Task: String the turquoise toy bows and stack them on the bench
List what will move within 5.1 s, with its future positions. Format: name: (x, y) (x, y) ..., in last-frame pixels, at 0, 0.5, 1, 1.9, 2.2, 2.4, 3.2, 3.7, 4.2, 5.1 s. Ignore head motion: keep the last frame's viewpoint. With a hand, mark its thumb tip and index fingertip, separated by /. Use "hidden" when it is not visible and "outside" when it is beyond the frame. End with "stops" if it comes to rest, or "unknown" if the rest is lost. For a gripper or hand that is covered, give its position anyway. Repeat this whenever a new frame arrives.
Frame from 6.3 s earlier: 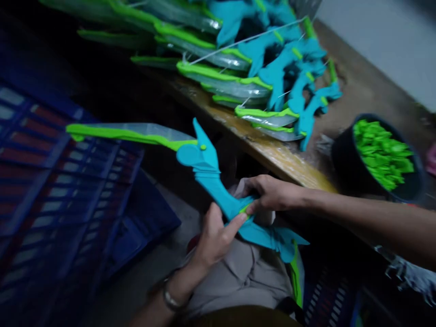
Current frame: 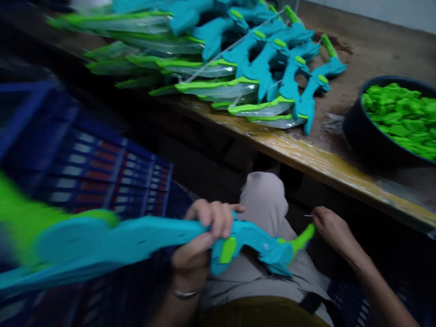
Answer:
turquoise toy bow with green limbs: (226, 243) (274, 251) (285, 282) (113, 292) (118, 284) (118, 288) (104, 299) (109, 296) (104, 297) (126, 261)
small green plastic cap: (228, 250) (275, 258) hidden hidden hidden hidden hidden hidden hidden hidden
white bowstring: (309, 215) (300, 216) (281, 218) (214, 282) (212, 279) (219, 273) (218, 264) (218, 265) (220, 264) (211, 270)
left hand: (219, 238)/(207, 229) (115, 264)/(173, 205) (133, 214)/(167, 207) (59, 299)/(144, 270) (64, 299)/(145, 269) (61, 302)/(144, 273) (32, 307)/(145, 271) (41, 305)/(147, 270) (33, 309)/(143, 273) (84, 264)/(155, 254)

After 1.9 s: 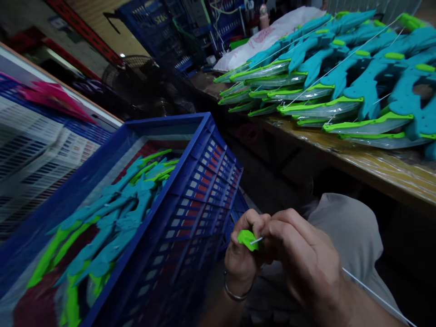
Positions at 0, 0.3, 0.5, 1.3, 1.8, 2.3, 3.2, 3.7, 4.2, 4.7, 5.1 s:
turquoise toy bow with green limbs: (247, 247) (246, 243) (245, 246) (242, 249) (242, 249) (244, 247) (250, 230) (320, 298) (336, 296) (321, 296) (330, 305)
white bowstring: (354, 279) (352, 275) (357, 273) (343, 266) (344, 266) (345, 266) (346, 266) (375, 241) (280, 194) (371, 243) (391, 258)
left hand: (231, 235)/(256, 242) (229, 236)/(254, 242) (228, 238)/(254, 245) (226, 233)/(254, 244) (228, 234)/(252, 243) (229, 234)/(253, 244) (237, 220)/(259, 233) (270, 197)/(276, 202) (271, 201)/(274, 196) (280, 206)/(281, 209) (279, 214)/(284, 218)
right hand: (265, 241)/(259, 241) (257, 241)/(257, 247) (269, 244)/(257, 244) (257, 250)/(254, 253) (257, 249)/(254, 253) (259, 250)/(257, 254) (261, 240)/(249, 236) (280, 202)/(272, 209) (294, 164)/(277, 177) (284, 213)/(276, 216) (274, 213)/(289, 217)

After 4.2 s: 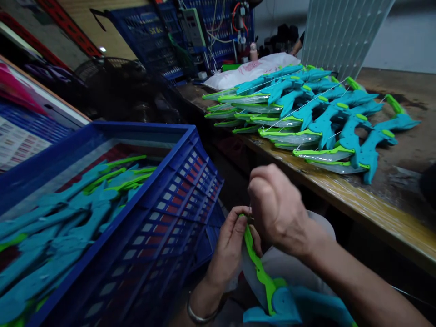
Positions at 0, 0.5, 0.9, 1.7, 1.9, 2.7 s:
turquoise toy bow with green limbs: (293, 307) (279, 307) (286, 314) (282, 316) (287, 319) (290, 323)
white bowstring: (251, 211) (318, 254) (331, 265) (322, 264) (323, 261) (320, 259)
left hand: (244, 217)/(249, 212) (251, 222)/(253, 225) (250, 229)/(254, 233) (251, 228)/(251, 234) (254, 228)/(254, 235) (251, 226)/(254, 237)
right hand: (259, 187)/(246, 196) (254, 228)/(247, 232) (245, 229)/(259, 232) (255, 230)/(251, 241) (257, 224)/(257, 229) (258, 229)/(254, 234)

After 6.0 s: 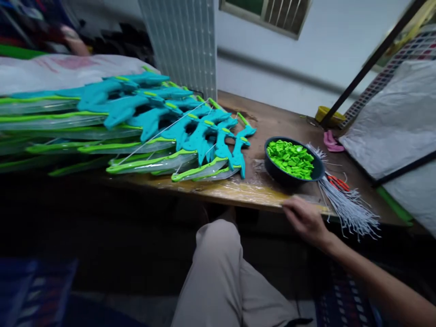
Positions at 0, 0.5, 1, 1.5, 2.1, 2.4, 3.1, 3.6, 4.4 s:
turquoise toy bow with green limbs: hidden hidden (134, 236) (143, 295) (95, 325) (213, 325) (216, 312) (214, 314) (213, 294)
small green plastic cap: hidden hidden hidden (245, 206) hidden hidden (217, 325) (215, 318) (211, 299)
right hand: (284, 207)/(279, 208) (273, 150)/(276, 147) (280, 155)/(283, 160) (247, 208)/(240, 199) unknown

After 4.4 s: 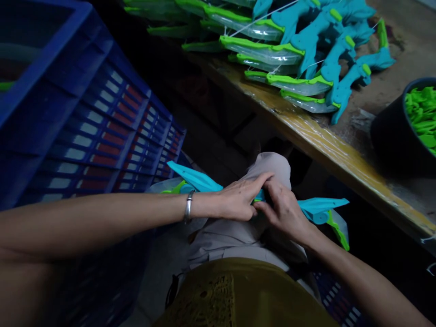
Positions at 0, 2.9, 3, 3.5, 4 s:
turquoise toy bow with green limbs: (260, 197) (247, 144) (252, 147) (247, 153) (248, 155)
small green plastic cap: hidden (381, 111) (316, 143) (255, 155) (252, 156)
left hand: (255, 211)/(271, 174) (249, 146)/(247, 116) (252, 147)/(247, 120) (248, 156)/(246, 128) (258, 159)/(251, 133)
right hand: (256, 201)/(257, 190) (363, 126)/(346, 125) (328, 142)/(314, 139) (266, 151)/(260, 148) (265, 151)/(262, 144)

